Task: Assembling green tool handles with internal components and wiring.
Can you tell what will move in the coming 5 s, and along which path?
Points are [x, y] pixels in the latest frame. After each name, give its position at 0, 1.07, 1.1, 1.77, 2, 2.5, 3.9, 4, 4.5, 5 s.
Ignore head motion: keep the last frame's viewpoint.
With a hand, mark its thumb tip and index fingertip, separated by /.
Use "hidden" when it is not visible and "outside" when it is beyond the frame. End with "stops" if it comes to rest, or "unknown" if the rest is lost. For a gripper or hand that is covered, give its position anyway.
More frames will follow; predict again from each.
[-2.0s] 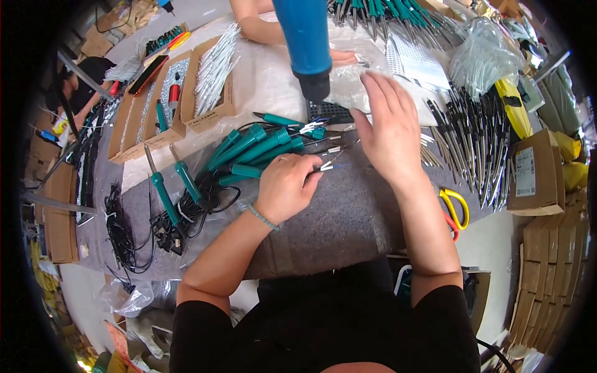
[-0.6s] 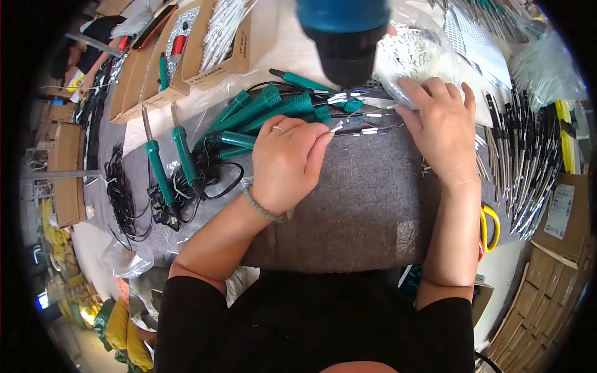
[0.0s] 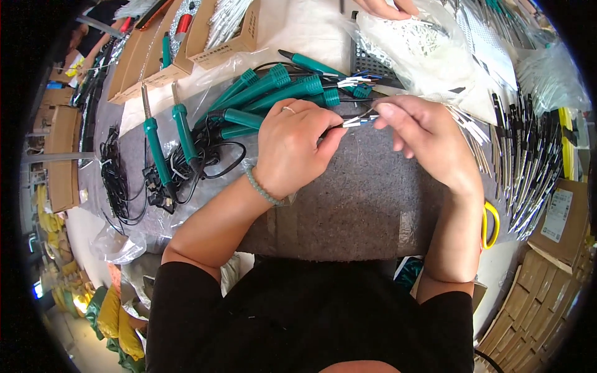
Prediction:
green tool handle with black cord and wires: [243, 118] [253, 122] [254, 122] [255, 122] [255, 123] [252, 122] hidden hidden [266, 118] [271, 118]
left hand: [337, 132]/[335, 125] [343, 156]/[343, 149] [343, 156]/[343, 149] [345, 155]/[343, 149] [346, 157]/[344, 150] [341, 156]/[341, 149] [337, 151]/[336, 146] [345, 157]/[343, 151] [352, 155]/[342, 149] [357, 157]/[346, 151]
right hand: [379, 112]/[379, 119] [409, 106]/[403, 97] [409, 106]/[404, 98] [396, 106]/[387, 92] [400, 110]/[392, 97] [393, 110]/[386, 93] [374, 113]/[373, 106] [376, 114]/[378, 108] [378, 120]/[379, 116] [383, 117]/[385, 107]

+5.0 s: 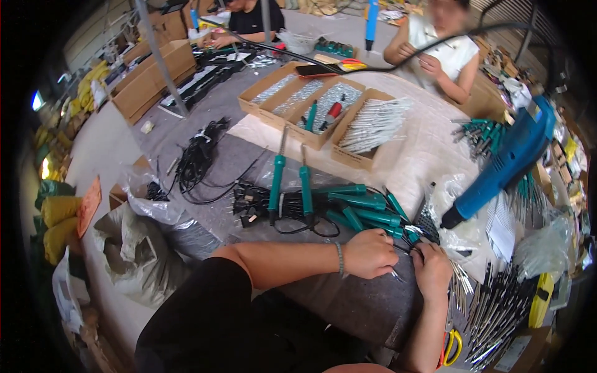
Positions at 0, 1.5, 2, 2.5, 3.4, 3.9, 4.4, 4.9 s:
green tool handle with black cord and wires: [353, 219] [346, 206] [349, 214] [358, 217] [359, 224] [355, 216] [358, 225] [360, 227]
metal heating element with black end: hidden hidden hidden [502, 308] [416, 302] [415, 302] [405, 308] [406, 310]
left hand: [389, 272]/[385, 265] [376, 256]/[375, 251] [384, 260]/[384, 257] [392, 273]/[392, 262] [402, 273]/[409, 265] [394, 268]/[396, 262] [398, 272]/[399, 268] [403, 274]/[406, 269]
right hand: [415, 255]/[420, 249] [380, 269]/[379, 260] [490, 312]/[492, 315] [492, 304]/[498, 306] [408, 298]/[419, 290] [404, 284]/[406, 281] [404, 282]/[410, 273] [401, 279]/[403, 275]

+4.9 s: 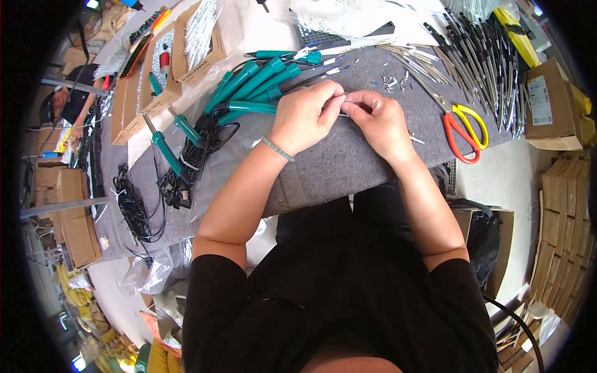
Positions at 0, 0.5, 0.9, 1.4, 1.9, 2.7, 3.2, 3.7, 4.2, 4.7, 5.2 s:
green tool handle with black cord and wires: [254, 106] [258, 108] [263, 108] [271, 104] [261, 106] [255, 108] [256, 109] [255, 110] [254, 111] [254, 111] [262, 113]
metal heating element with black end: [383, 127] [384, 123] [384, 123] [384, 123] [384, 123] [371, 122] [383, 124] [380, 126] [384, 125] [383, 124] [392, 124]
left hand: [339, 99]/[337, 92] [339, 91]/[334, 87] [340, 94]/[341, 90] [349, 91]/[346, 90] [343, 95]/[341, 92] [337, 94]/[332, 91] [337, 96]/[332, 91] [334, 95]/[330, 92] [341, 114]/[338, 105] [342, 106]/[339, 102] [347, 104]/[346, 101]
right hand: [345, 105]/[345, 100] [353, 107]/[350, 99] [355, 99]/[351, 97] [357, 96]/[357, 100] [346, 107]/[349, 101] [349, 110]/[346, 106] [343, 109]/[344, 104] [351, 111]/[348, 105] [355, 112]/[354, 104] [355, 108]/[356, 103] [375, 98]/[380, 98]

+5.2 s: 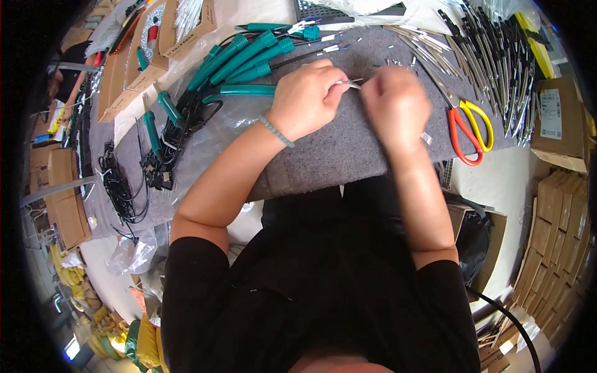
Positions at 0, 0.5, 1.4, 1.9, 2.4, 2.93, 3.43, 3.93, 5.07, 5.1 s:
green tool handle with black cord and wires: [248, 90] [244, 89] [244, 91] [238, 89] [239, 89] [232, 86] [237, 86] [239, 86] [246, 87] [245, 87]
metal heating element with black end: [392, 112] [393, 97] [391, 97] [392, 96] [391, 98] [387, 95] [387, 94] [386, 92] stops
left hand: [344, 85]/[343, 82] [341, 87]/[336, 81] [342, 86]/[340, 80] [338, 88]/[333, 85] [336, 88]/[331, 80] [324, 90]/[324, 82] [337, 87]/[335, 77] [334, 82]/[338, 70] [337, 66]/[330, 66] [338, 66]/[331, 66]
right hand: [375, 81]/[381, 82] [357, 77]/[350, 67] [356, 94]/[356, 85] [357, 93]/[353, 86] [357, 92]/[354, 85] [358, 95]/[362, 76] [352, 91]/[351, 85] [347, 83]/[347, 77] [343, 84]/[347, 81] [342, 84]/[348, 81]

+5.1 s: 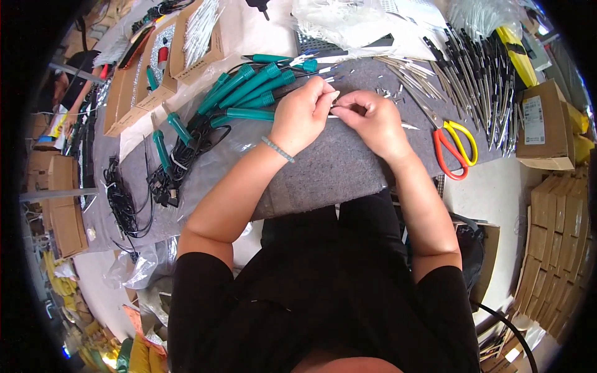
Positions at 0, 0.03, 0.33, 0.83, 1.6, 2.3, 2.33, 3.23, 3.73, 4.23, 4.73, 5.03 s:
scissors with red and yellow handles: [445, 132] [445, 132] [445, 132] [445, 132] [445, 132] [445, 132] [445, 132] [445, 132] [445, 132] [444, 127] [434, 159] [397, 154]
left hand: [333, 96]/[327, 96] [334, 96]/[328, 96] [335, 97]/[328, 97] [331, 95]/[321, 96] [333, 93]/[326, 95] [337, 113]/[337, 109] [337, 113]/[338, 108] [326, 111]/[323, 108] [334, 111]/[334, 106] [333, 122]/[321, 117] [334, 107]/[331, 109] [330, 98]/[334, 101]
right hand: [338, 112]/[342, 109] [337, 113]/[343, 109] [339, 109]/[343, 105] [343, 109]/[340, 105] [344, 116]/[343, 111] [348, 116]/[349, 111] [347, 116]/[349, 112] [353, 114]/[350, 107] [350, 117]/[349, 108] [450, 140]/[456, 130] [413, 175]/[443, 154] [381, 187]/[418, 151]

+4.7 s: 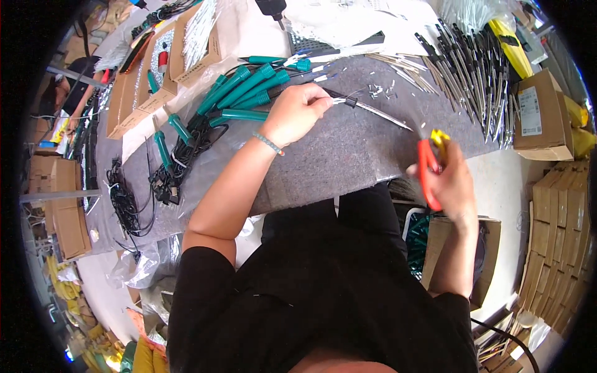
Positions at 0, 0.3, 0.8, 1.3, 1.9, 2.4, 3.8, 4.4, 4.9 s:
green tool handle with black cord and wires: [245, 115] [244, 115] [241, 117] [243, 116] [242, 117] [241, 116] [239, 111] [229, 113] [234, 114]
metal heating element with black end: [379, 113] [375, 108] [368, 103] [373, 107] [365, 105] [365, 108] [387, 107] [370, 118] [365, 121]
scissors with red and yellow handles: [429, 152] [392, 147] [362, 137] [365, 144] [437, 122] stops
left hand: [330, 104]/[328, 106] [326, 95]/[330, 98] [323, 95]/[328, 98] [327, 96]/[327, 100] [327, 97]/[327, 100] [324, 102]/[322, 104] [323, 106]/[320, 101] [313, 119]/[318, 113] [317, 101]/[316, 105]
right hand: [410, 169]/[439, 147] [378, 181]/[413, 145] [342, 170]/[382, 148] [353, 165]/[385, 155] [395, 111]/[397, 90] [343, 104]/[336, 91] [348, 111]/[359, 112] [335, 125]/[333, 135] [334, 104]/[345, 109]

